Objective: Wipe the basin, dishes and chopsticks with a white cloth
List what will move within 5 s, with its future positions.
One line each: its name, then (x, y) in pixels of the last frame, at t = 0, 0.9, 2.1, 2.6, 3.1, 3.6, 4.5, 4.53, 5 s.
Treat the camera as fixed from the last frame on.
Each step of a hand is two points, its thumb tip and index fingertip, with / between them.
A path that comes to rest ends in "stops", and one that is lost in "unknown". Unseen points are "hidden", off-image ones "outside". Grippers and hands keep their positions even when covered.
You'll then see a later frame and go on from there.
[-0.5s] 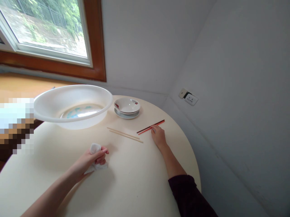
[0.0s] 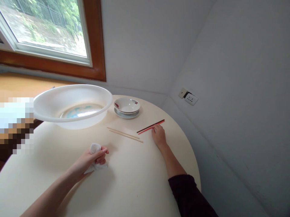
white cloth: (95, 157) (95, 158) (97, 156) (96, 156) (96, 152) (95, 151) (101, 153) stops
light wooden chopstick: (126, 136) (126, 136) (126, 136) (126, 136) (123, 141) (122, 139) (96, 144) (96, 144) (100, 145)
left hand: (107, 149)/(105, 154) (108, 149)/(105, 154) (100, 143)/(103, 141) (101, 148)/(103, 139) (100, 145)/(103, 141) (100, 145)/(103, 140) (100, 141)/(109, 137) (100, 140)/(109, 137) (89, 136)/(110, 137)
right hand: (154, 129)/(150, 128) (154, 131)/(150, 128) (134, 138)/(133, 139) (133, 140)/(133, 141) (132, 144)/(132, 145) (134, 143)/(131, 145) (112, 154)/(107, 148) (112, 154)/(107, 148) (112, 156)/(105, 144)

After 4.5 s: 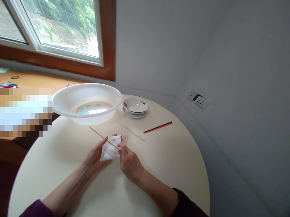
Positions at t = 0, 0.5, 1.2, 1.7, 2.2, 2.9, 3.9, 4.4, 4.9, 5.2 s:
white cloth: (111, 149) (110, 150) (106, 157) (105, 161) (104, 154) (101, 148) (114, 161) (115, 155) (109, 155) (109, 151)
light wooden chopstick: (108, 140) (111, 142) (105, 146) (104, 149) (109, 160) (112, 166) (142, 154) (134, 135) (113, 151) (112, 151)
left hand: (110, 137)/(117, 134) (101, 132)/(119, 135) (103, 135)/(105, 146) (106, 133)/(104, 148) (98, 132)/(95, 145) (101, 133)/(100, 139) (119, 143)/(126, 146) (111, 138)/(123, 140) (99, 133)/(117, 134) (93, 133)/(113, 134)
right hand: (120, 151)/(116, 145) (120, 154)/(114, 141) (116, 157)/(112, 141) (112, 161)/(104, 150) (118, 173)/(109, 171) (120, 183)/(110, 181) (125, 154)/(121, 152) (127, 154)/(125, 161) (122, 162)/(120, 166) (122, 163)/(122, 166)

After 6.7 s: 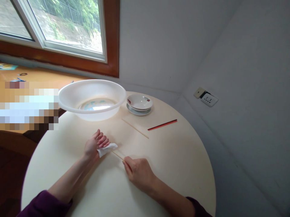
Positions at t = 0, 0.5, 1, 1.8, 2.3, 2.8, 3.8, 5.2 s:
light wooden chopstick: (116, 155) (122, 155) (144, 129) (178, 123) (183, 119) (179, 125) (165, 129) (163, 127)
left hand: (102, 129)/(99, 140) (98, 131)/(106, 132) unknown
right hand: (126, 162)/(127, 167) (129, 159)/(129, 166) (145, 143)/(144, 131) (173, 127)/(170, 121) (180, 126)/(180, 118) (179, 126)/(178, 119) (162, 134)/(160, 128) (163, 135)/(159, 129)

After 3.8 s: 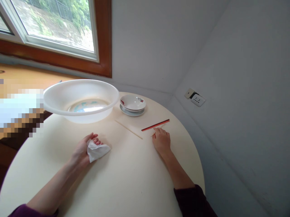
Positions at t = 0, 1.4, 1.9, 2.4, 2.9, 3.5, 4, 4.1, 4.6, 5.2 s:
white cloth: (97, 151) (97, 151) (98, 150) (99, 145) (101, 147) (104, 145) (104, 148) (104, 149) (106, 149) (111, 151)
light wooden chopstick: (129, 130) (129, 130) (129, 130) (126, 133) (128, 133) (126, 136) (129, 133) (127, 135) (116, 134) (100, 141)
left hand: (96, 134)/(95, 136) (96, 135)/(94, 137) (93, 133)/(96, 135) (94, 130)/(99, 133) (102, 142)/(105, 131) (100, 135)/(106, 129) (103, 140)/(113, 135) (101, 142)/(113, 135) (106, 144)/(112, 136) (104, 137)/(116, 134)
right hand: (155, 134)/(154, 129) (156, 135)/(153, 129) (142, 137)/(142, 135) (141, 138)/(141, 140) (141, 139)/(140, 140) (141, 139)/(140, 141) (141, 139)/(139, 140) (141, 139)/(139, 140) (133, 144)/(132, 146) (121, 149)/(120, 156)

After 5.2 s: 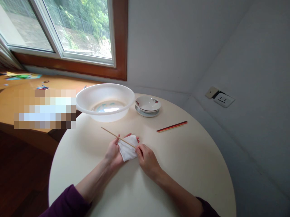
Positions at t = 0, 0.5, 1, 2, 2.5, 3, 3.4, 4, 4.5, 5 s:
white cloth: (128, 148) (127, 155) (113, 146) (110, 134) (113, 137) (118, 140) (124, 145) (125, 140) stops
light wooden chopstick: (120, 139) (120, 141) (117, 148) (128, 143) (132, 140) (137, 137) (145, 142) (149, 137) (149, 136) (155, 137)
left hand: (123, 135)/(132, 133) (126, 134)/(122, 144) (113, 129)/(105, 138) (116, 128)/(119, 132) (115, 127)/(119, 128) (119, 134)/(123, 127) (121, 147)/(130, 132) (124, 135)/(128, 134) (122, 133)/(128, 132) (121, 133)/(127, 132)
right hand: (138, 148)/(137, 154) (135, 151)/(134, 157) (131, 159)/(135, 169) (143, 148)/(149, 160) (145, 143)/(144, 149) (152, 138)/(150, 139) (147, 141)/(145, 140) (154, 136)/(153, 136) (155, 136)/(154, 136) (158, 135)/(156, 135)

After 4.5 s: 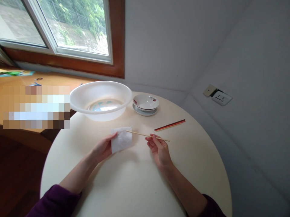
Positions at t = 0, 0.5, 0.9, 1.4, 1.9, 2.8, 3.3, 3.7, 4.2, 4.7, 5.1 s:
white cloth: (121, 139) (121, 139) (122, 141) (124, 143) (123, 139) (123, 136) (120, 136) (117, 133) (110, 129) (114, 129) (115, 133)
light wooden chopstick: (146, 136) (152, 136) (150, 139) (155, 145) (133, 140) (132, 143) (131, 145) (130, 144) (130, 142) (133, 139) (131, 140)
left hand: (119, 133)/(124, 131) (118, 132)/(124, 131) (120, 133)/(127, 132) (121, 135)/(129, 136) (117, 141)/(126, 131) (122, 148)/(127, 137) (122, 138)/(123, 134) (120, 135)/(119, 132) (112, 129)/(111, 122) (116, 132)/(115, 124) (119, 136)/(120, 133)
right hand: (153, 135)/(151, 135) (156, 134)/(153, 135) (149, 139)/(149, 137) (145, 144)/(142, 142) (139, 149)/(137, 153) (138, 149)/(136, 154) (136, 151)/(134, 155) (137, 151)/(134, 154) (138, 150)/(136, 153) (142, 147)/(137, 145) (140, 148)/(135, 145)

